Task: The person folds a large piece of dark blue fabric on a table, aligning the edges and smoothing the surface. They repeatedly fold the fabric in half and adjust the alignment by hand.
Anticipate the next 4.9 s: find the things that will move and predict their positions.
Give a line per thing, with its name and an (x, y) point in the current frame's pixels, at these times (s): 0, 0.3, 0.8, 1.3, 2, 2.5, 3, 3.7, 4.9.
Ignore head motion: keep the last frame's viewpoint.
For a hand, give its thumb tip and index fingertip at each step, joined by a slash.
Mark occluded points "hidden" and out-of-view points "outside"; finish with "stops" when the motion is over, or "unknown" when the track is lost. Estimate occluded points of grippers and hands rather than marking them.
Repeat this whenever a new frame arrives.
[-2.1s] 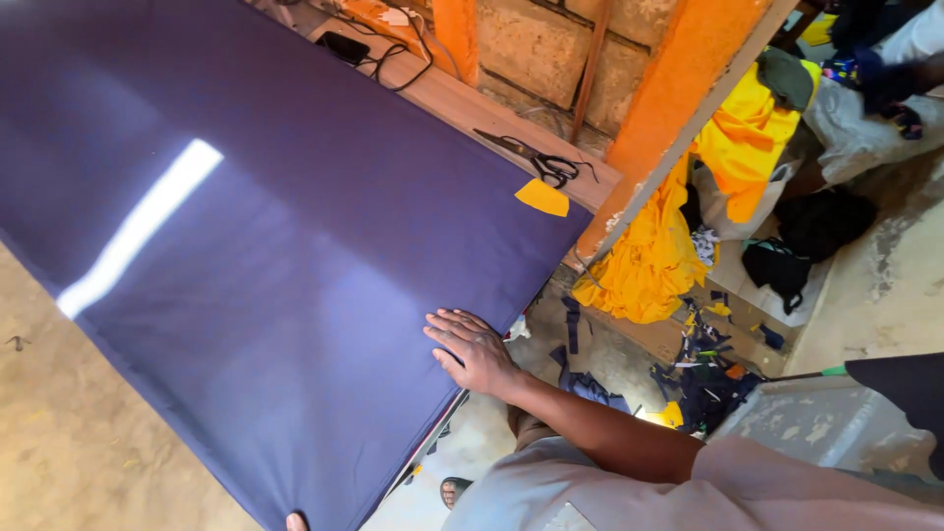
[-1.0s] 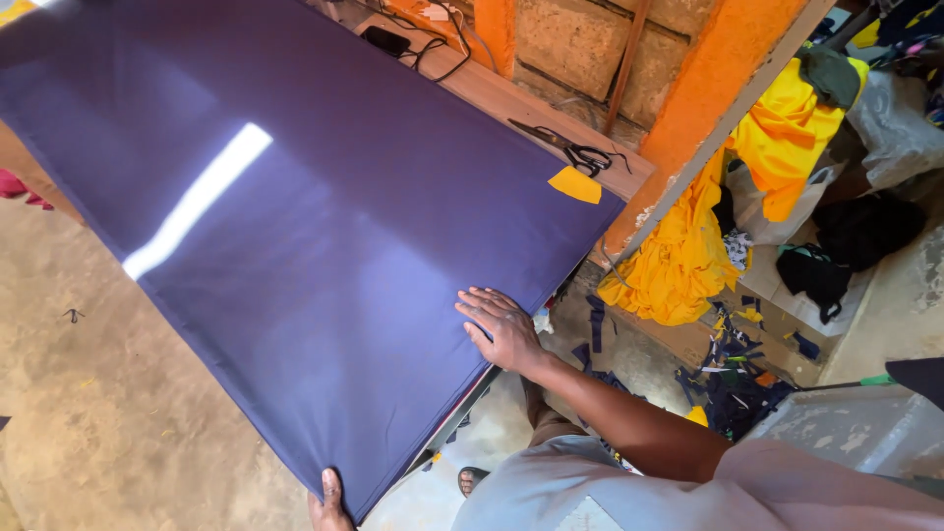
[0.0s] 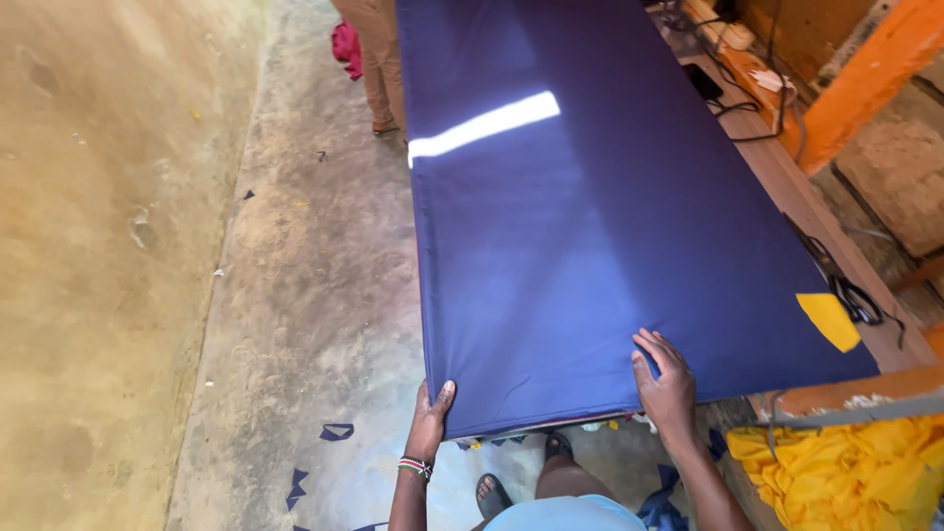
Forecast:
left hand: (448, 383)/(444, 371) (447, 382)/(436, 372) (446, 380)/(440, 372) (450, 379)/(444, 372) (452, 383)/(443, 370) (441, 406)/(435, 377) (402, 465)/(414, 462) (351, 477)/(359, 485) (299, 453)/(319, 448)
right hand: (636, 354)/(633, 335) (596, 328)/(592, 309) (554, 330)/(533, 327) (582, 289)/(555, 285) (576, 297)/(555, 287) (481, 390)/(470, 367) (413, 520)/(399, 504) outside/(339, 520) (359, 385)/(352, 369)

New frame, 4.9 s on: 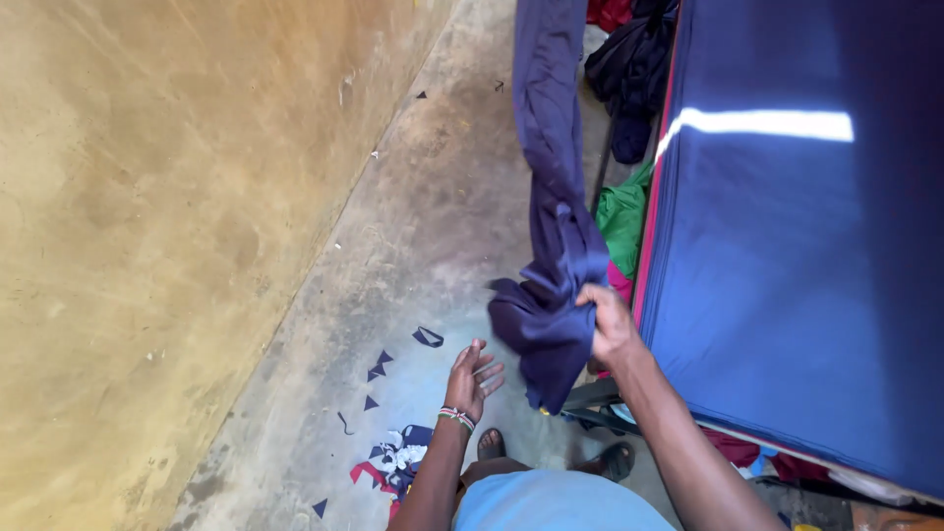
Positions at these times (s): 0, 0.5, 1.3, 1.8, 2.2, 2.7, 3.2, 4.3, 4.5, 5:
long dark blue fabric piece: (558, 236) (565, 300) (520, 261) (603, 241) (576, 273) (556, 232) (584, 241) (614, 207) (620, 225) (616, 241)
left hand: (479, 337)/(486, 341) (515, 345)/(523, 339) (416, 256)/(425, 237) (555, 380)/(557, 399) (512, 369)/(512, 365) (550, 375)/(549, 382) (502, 337)/(504, 346) (566, 383)/(574, 397) (563, 385)/(572, 387) (569, 393)/(574, 398)
right hand: (568, 305)/(562, 287) (586, 384)/(587, 362) (617, 466)/(615, 461) (564, 435)/(544, 413) (595, 422)/(596, 426) (546, 417)/(546, 411) (629, 382)/(625, 377) (592, 423)/(595, 423) (594, 420)/(598, 419) (594, 438)/(587, 435)

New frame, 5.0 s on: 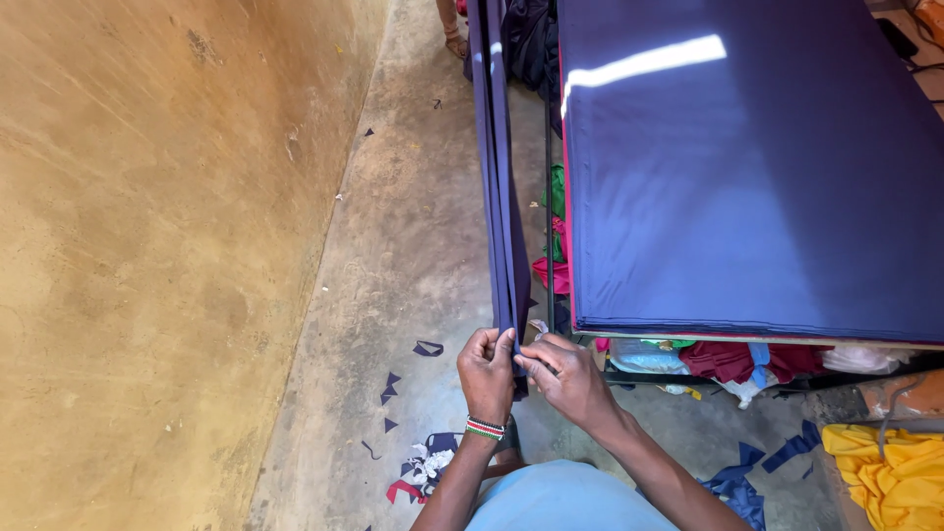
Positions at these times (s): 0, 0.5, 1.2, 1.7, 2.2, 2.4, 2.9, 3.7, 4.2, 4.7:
long dark blue fabric piece: (500, 192) (499, 204) (477, 198) (465, 194) (471, 200) (471, 201) (475, 198) (464, 204) (455, 202) (448, 193)
left hand: (505, 332)/(511, 335) (503, 330)/(511, 328) (494, 336)/(502, 334) (489, 343)/(498, 342) (491, 353)/(495, 370) (492, 351)/(504, 359) (498, 347)/(510, 355) (496, 347)/(508, 352) (486, 340)/(495, 349) (472, 318)/(481, 332)
right hand: (522, 358)/(517, 357) (515, 351)/(511, 347) (509, 357)/(502, 354) (505, 362)/(497, 357) (502, 368)/(508, 373) (504, 368)/(504, 368) (507, 367)/(506, 364) (510, 366)/(497, 361) (498, 367)/(497, 371) (506, 369)/(494, 359)

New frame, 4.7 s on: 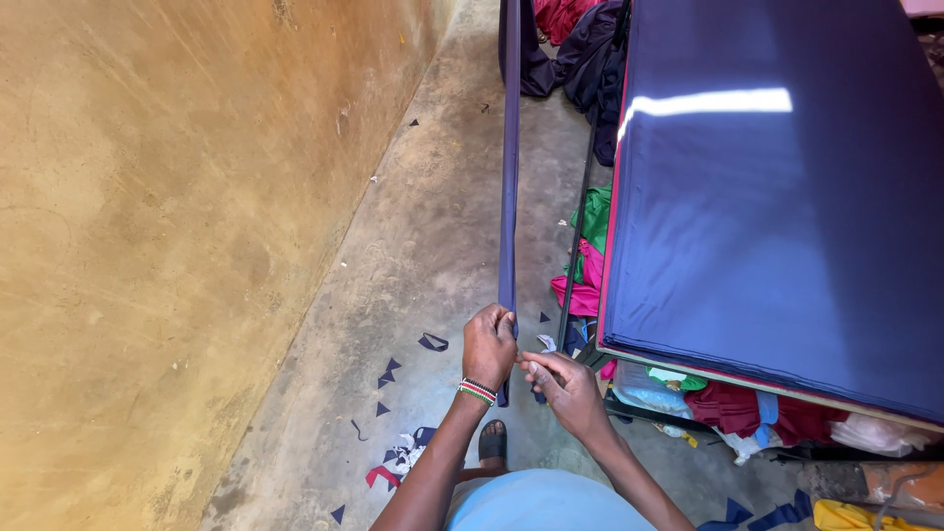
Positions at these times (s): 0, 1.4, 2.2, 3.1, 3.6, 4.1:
long dark blue fabric piece: (509, 184) (494, 151) (429, 177) (435, 216) stops
left hand: (506, 310)/(512, 326) outside (223, 68)/(234, 99) (250, 193)/(259, 211) (267, 194)/(271, 213) (279, 202)/(284, 220)
right hand: (533, 366)/(522, 354) (507, 372)/(492, 376) (538, 386)/(538, 389) (569, 384)/(573, 391) (565, 376)/(568, 381) (566, 377)/(567, 382)

